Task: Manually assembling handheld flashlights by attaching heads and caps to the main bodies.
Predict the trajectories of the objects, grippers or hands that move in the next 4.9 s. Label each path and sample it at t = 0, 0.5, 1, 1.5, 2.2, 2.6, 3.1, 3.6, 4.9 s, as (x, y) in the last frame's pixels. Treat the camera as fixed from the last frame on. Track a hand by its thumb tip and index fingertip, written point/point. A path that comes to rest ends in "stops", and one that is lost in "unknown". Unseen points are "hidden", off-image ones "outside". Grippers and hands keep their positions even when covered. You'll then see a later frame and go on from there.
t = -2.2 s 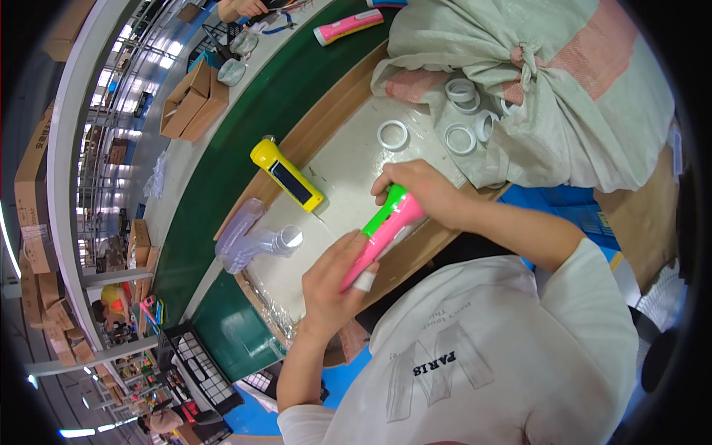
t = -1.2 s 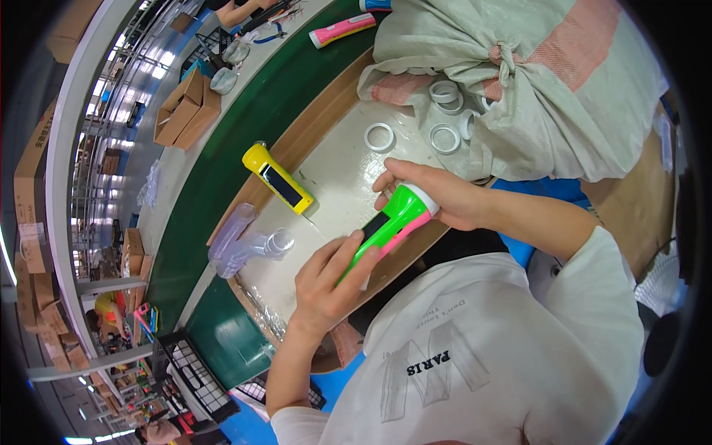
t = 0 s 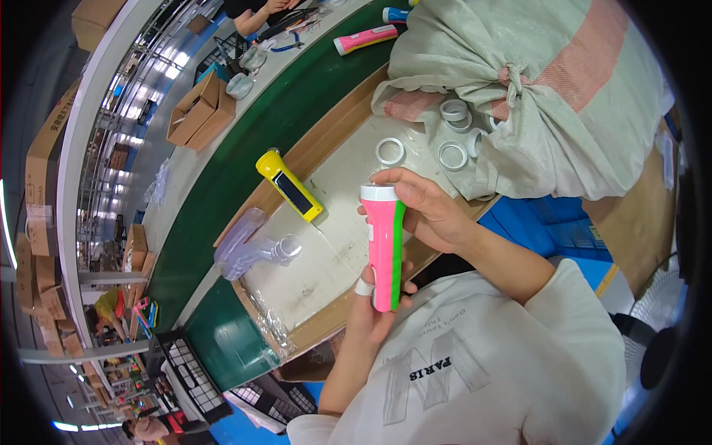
pink and green flashlight: (385, 245) (420, 263) (396, 227) (371, 242) (401, 247) (395, 225) (417, 262) (404, 231) (373, 32)
white plastic ring cap: (389, 152) (389, 152) (389, 152) (389, 152) (389, 152) (389, 152) (389, 152) (389, 152) (337, 210)
left hand: (366, 267)/(388, 251) (433, 313)/(432, 279) (399, 263)/(377, 231) (354, 260)/(397, 237) (418, 276)/(393, 251) (413, 253)/(386, 234) (428, 297)/(436, 263) (417, 261)/(392, 239) (307, 211)/(307, 204)
right hand: (398, 188)/(371, 182) (418, 215)/(408, 208) (390, 184)/(391, 178) (396, 176)/(377, 170) (392, 217)/(389, 198) (399, 171)/(389, 171) (412, 201)/(396, 192) (396, 192)/(392, 176) (349, 186)/(330, 205)

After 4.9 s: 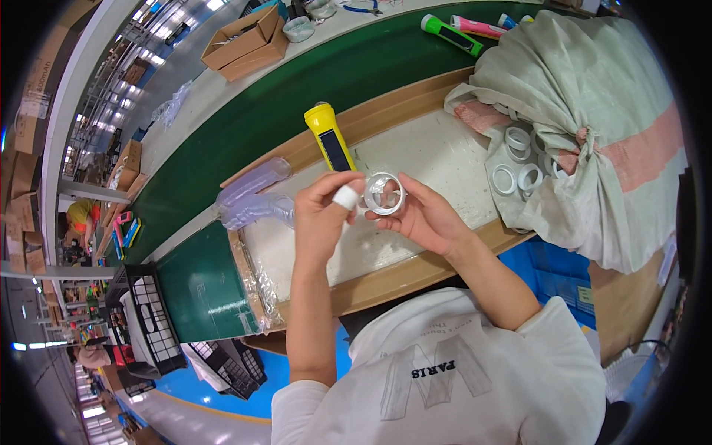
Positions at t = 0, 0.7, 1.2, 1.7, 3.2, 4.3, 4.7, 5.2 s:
yellow and green flashlight: (330, 140) (324, 175) (381, 235) (391, 228) (407, 269) (418, 255) (423, 235) (434, 267)
white plastic ring cap: (384, 194) (407, 176) (408, 176) (412, 179) hidden (453, 199) (440, 197) (430, 205)
silver reflector cone: (322, 105) (381, 124) (410, 177) (412, 173) hidden hidden hidden hidden
clear plastic lens: (380, 192) (411, 175) (416, 175) hidden hidden hidden (466, 195) (469, 212)
left hand: (353, 184)/(353, 175) (320, 243)/(314, 213) (344, 299)/(362, 276) (373, 282)/(380, 246) (381, 310)/(375, 258) (399, 282)/(392, 243) (385, 260)/(395, 236) (419, 290)/(429, 263)
right hand: (404, 173)/(375, 185) (434, 164)/(408, 167) (436, 166)/(411, 156) (436, 165)/(414, 155) (453, 218)/(426, 224) (467, 201)/(440, 204) (482, 195)/(450, 178) (468, 203)/(440, 187)

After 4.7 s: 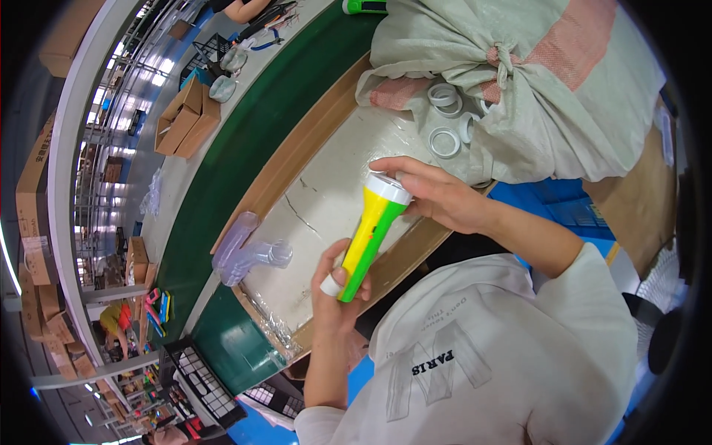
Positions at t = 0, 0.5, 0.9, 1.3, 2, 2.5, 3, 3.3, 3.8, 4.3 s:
yellow and green flashlight: (369, 234) (388, 259) (402, 271) (389, 237) (285, 86) stops
white plastic ring cap: (388, 187) (385, 197) (407, 211) (395, 194) (269, 72) stops
white plastic ring cap: (445, 142) (445, 142) (445, 142) (445, 142) (435, 141) (319, 164) (329, 188) (322, 189) stops
clear plastic lens: (389, 181) (391, 198) (393, 213) hidden hidden hidden hidden hidden hidden hidden
clear plastic lens: hidden hidden hidden hidden hidden hidden hidden (292, 196) (325, 189) (320, 189)
left hand: (342, 269)/(354, 242) (379, 287)/(393, 255) (420, 322)/(416, 269) (409, 275)/(381, 237) (287, 206)/(268, 190) (261, 234)/(249, 216) (246, 232)/(240, 218) (285, 199)/(281, 192) (314, 200)/(317, 186) (317, 199)/(315, 188)
right hand: (400, 176)/(373, 171) (386, 191)/(363, 185) (402, 215)/(377, 202) (382, 198)/(380, 185) (434, 163)/(438, 152) (327, 179)/(333, 166) (333, 204)/(325, 177) (334, 208)/(318, 168) (335, 207)/(313, 173) (331, 207)/(312, 167)

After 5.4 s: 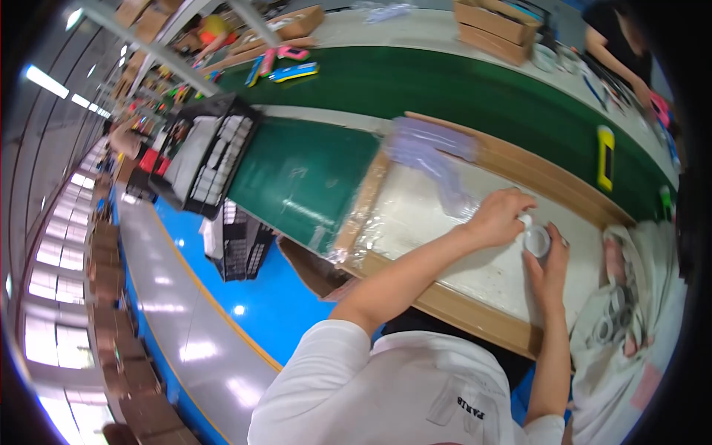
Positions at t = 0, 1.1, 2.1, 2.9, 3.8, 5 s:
blue and yellow flashlight: (294, 72) (294, 72) (307, 70) (353, 98) (524, 242) (504, 289)
white plastic ring cap: (536, 240) (539, 245) (539, 245) (539, 245) (551, 247) (544, 255)
silver reflector cone: hidden hidden hidden hidden (538, 210) (539, 253)
clear plastic lens: (536, 240) (539, 245) (539, 245) (539, 245) (551, 247) (544, 255)
left hand: (520, 218)/(531, 206) (386, 130)/(385, 126) (338, 66)/(319, 57) (361, 149)/(363, 130) (477, 274)/(502, 249) (449, 309)/(474, 275)
right hand: (532, 256)/(552, 225) (574, 239)/(574, 230) (585, 271)/(584, 265) (578, 245)/(577, 239) (539, 265)/(552, 224) (533, 279)/(542, 227)

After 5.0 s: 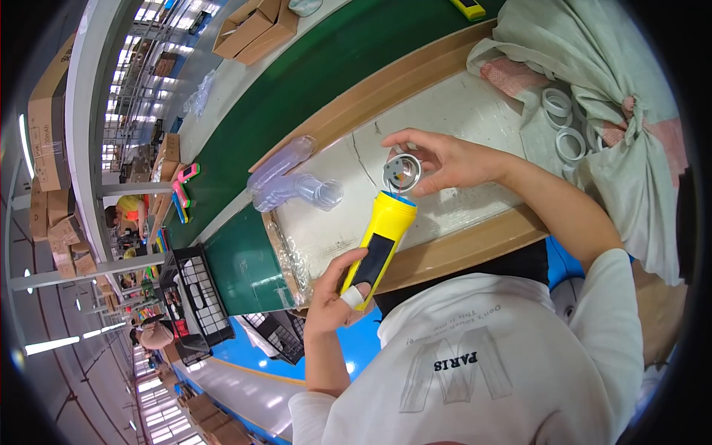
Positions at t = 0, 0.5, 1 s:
blue and yellow flashlight: (377, 245) (369, 241) (370, 311)
white plastic ring cap: (402, 172) (414, 204) (439, 285)
silver reflector cone: (402, 172) (412, 202) hidden
left hand: (367, 288)/(361, 248) (353, 279)/(350, 233) (375, 319)/(371, 277)
right hand: (418, 198)/(384, 150) (428, 220)/(409, 190) (415, 318)/(386, 259)

